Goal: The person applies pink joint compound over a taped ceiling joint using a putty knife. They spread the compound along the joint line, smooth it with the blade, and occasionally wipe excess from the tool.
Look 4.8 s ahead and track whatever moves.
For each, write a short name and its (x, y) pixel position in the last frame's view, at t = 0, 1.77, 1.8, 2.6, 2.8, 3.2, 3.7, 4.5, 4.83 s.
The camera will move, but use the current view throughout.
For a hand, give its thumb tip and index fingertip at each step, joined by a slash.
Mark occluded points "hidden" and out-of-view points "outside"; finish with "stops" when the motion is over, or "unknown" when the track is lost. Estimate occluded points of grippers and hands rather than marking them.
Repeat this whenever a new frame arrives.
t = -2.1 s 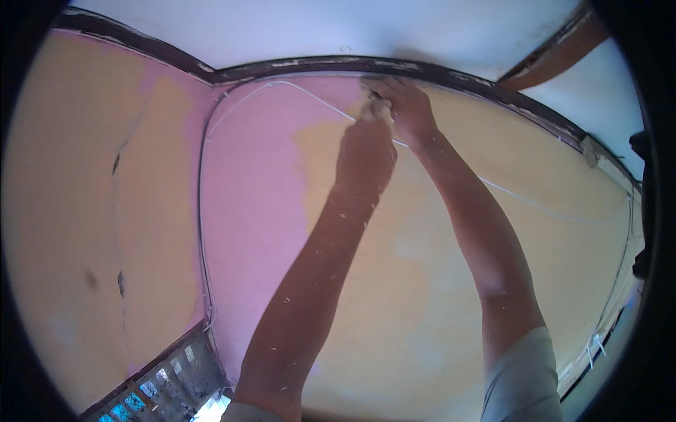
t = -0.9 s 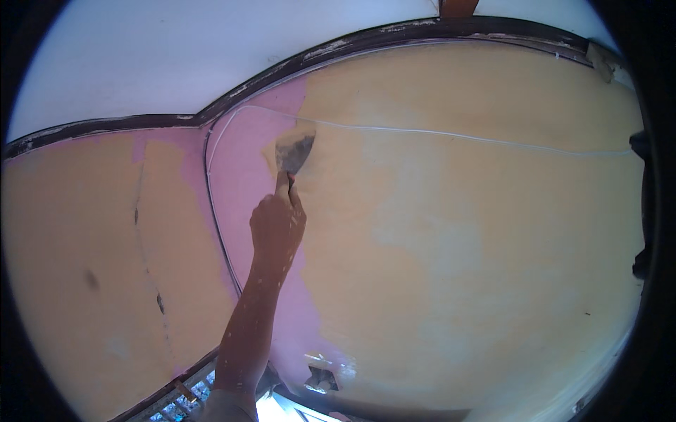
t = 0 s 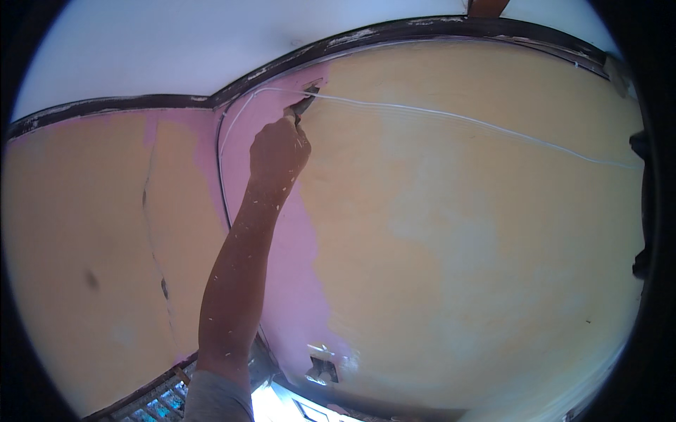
putty knife with black and red handle: (296, 113) (296, 111) (297, 110) (280, 135) (269, 199) (317, 269) (286, 106) (316, 112) (321, 114)
left hand: (296, 127)/(288, 117) (298, 124)/(293, 119) (298, 124)/(293, 119) (275, 144)/(274, 137) (262, 210)/(261, 210) (298, 256)/(297, 269) (282, 116)/(281, 107) (320, 125)/(311, 125) (324, 128)/(317, 123)
right hand: outside (406, 420)/(402, 417) (406, 420)/(402, 417) (430, 384)/(428, 380) (457, 358)/(448, 356) (458, 319)/(451, 314) (476, 291)/(471, 280) (470, 301)/(464, 291) (471, 302)/(465, 293)

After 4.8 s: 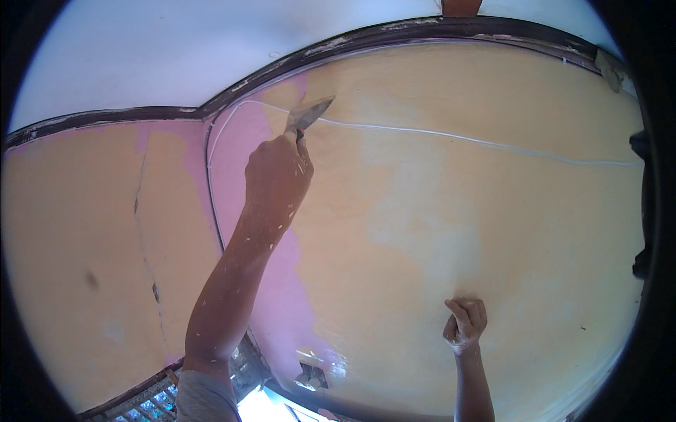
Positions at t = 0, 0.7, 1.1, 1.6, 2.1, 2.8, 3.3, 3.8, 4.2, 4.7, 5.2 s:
putty knife with black and red handle: (299, 126) (303, 114) (301, 108) (304, 98) (300, 115) (295, 109) (307, 112) (302, 99) (306, 134) (335, 174) (337, 126)
left hand: (301, 140)/(295, 134) (307, 129)/(299, 122) (304, 126)/(296, 125) (305, 114)/(298, 116) (298, 132)/(294, 131) (294, 122)/(290, 119) (304, 126)/(301, 126) (302, 111)/(297, 108) (305, 149)/(306, 143) (312, 180)/(334, 201) (291, 278)/(302, 242)
right hand: (457, 311)/(449, 302) (457, 311)/(449, 302) (456, 313)/(448, 304) (455, 300)/(447, 286) (424, 204)/(418, 179) (426, 209)/(418, 183) (427, 209)/(420, 188) (425, 212)/(420, 189) (425, 211)/(420, 189) (350, 191)/(314, 156) (339, 110)/(314, 94)

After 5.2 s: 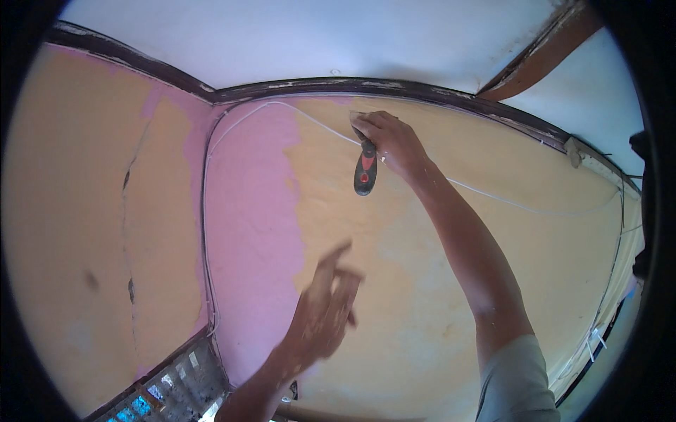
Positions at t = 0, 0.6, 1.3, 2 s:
putty knife with black and red handle: (367, 153) (360, 134) (364, 139) (365, 135)
left hand: (355, 279)/(342, 249) outside outside outside
right hand: (371, 140)/(356, 120) (360, 128)/(346, 111) stops

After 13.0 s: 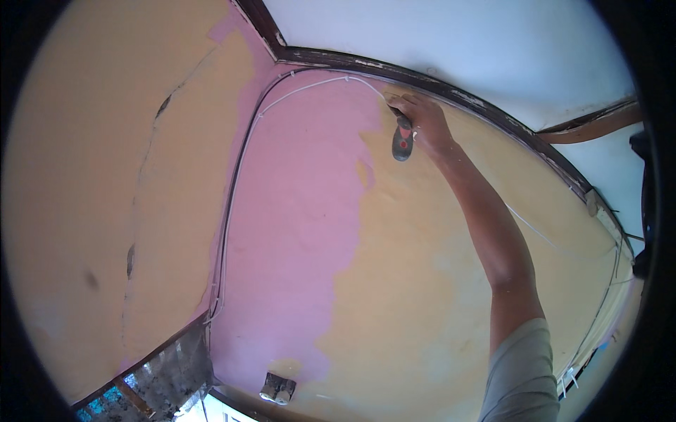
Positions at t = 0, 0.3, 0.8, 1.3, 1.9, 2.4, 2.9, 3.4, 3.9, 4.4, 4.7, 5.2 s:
putty knife with black and red handle: (402, 124) (391, 112) (395, 106) (422, 131) (406, 233) (396, 231) (421, 197) (406, 189) (401, 173) (392, 183) (397, 183) (398, 196)
left hand: outside outside outside outside (329, 418)/(320, 387) outside/(321, 404) outside/(303, 416) outside/(303, 419) outside outside/(292, 420) outside outside
right hand: (401, 116)/(391, 101) (394, 105)/(385, 90) (399, 106)/(389, 92) (405, 133)/(402, 124) (386, 233)/(394, 226) (380, 227)/(387, 223) (399, 197)/(404, 193) (383, 187)/(390, 186) (381, 177)/(387, 175) (381, 191)/(385, 186) (378, 192)/(383, 187) (378, 203)/(385, 201)

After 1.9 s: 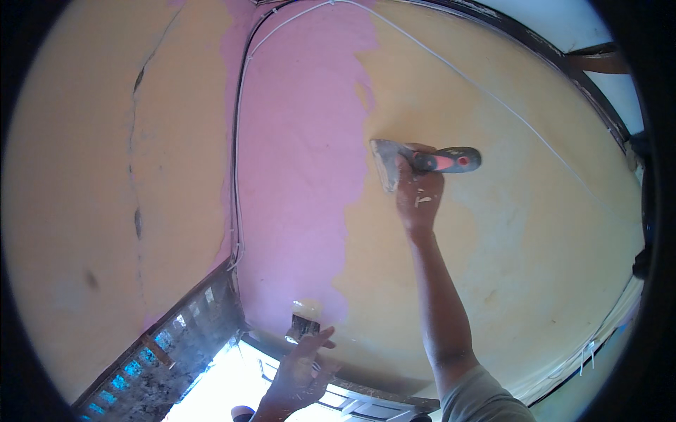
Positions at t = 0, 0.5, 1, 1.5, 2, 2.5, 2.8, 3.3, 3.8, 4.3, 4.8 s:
putty knife with black and red handle: (420, 161) (409, 160) (435, 120) (416, 111) (410, 94) (399, 105) (405, 105) (409, 120) (421, 132) (420, 138) (406, 165)
left hand: (334, 366)/(327, 332) (332, 379)/(328, 351) (316, 385)/(315, 361) (315, 388)/(315, 364) (307, 392)/(304, 368) (306, 387)/(304, 366) (307, 392)/(305, 370) (303, 397)/(300, 377) (294, 396)/(291, 377) (304, 402)/(302, 381) (302, 401)/(300, 381)
right hand: (398, 161)/(407, 153) (390, 155)/(399, 151) (408, 120)/(415, 116) (389, 110)/(399, 109) (386, 100)/(394, 98) (388, 114)/(392, 109) (384, 116)/(390, 110) (386, 129)/(395, 127) (399, 136)/(407, 133) (396, 146)/(402, 144) (387, 163)/(396, 163)

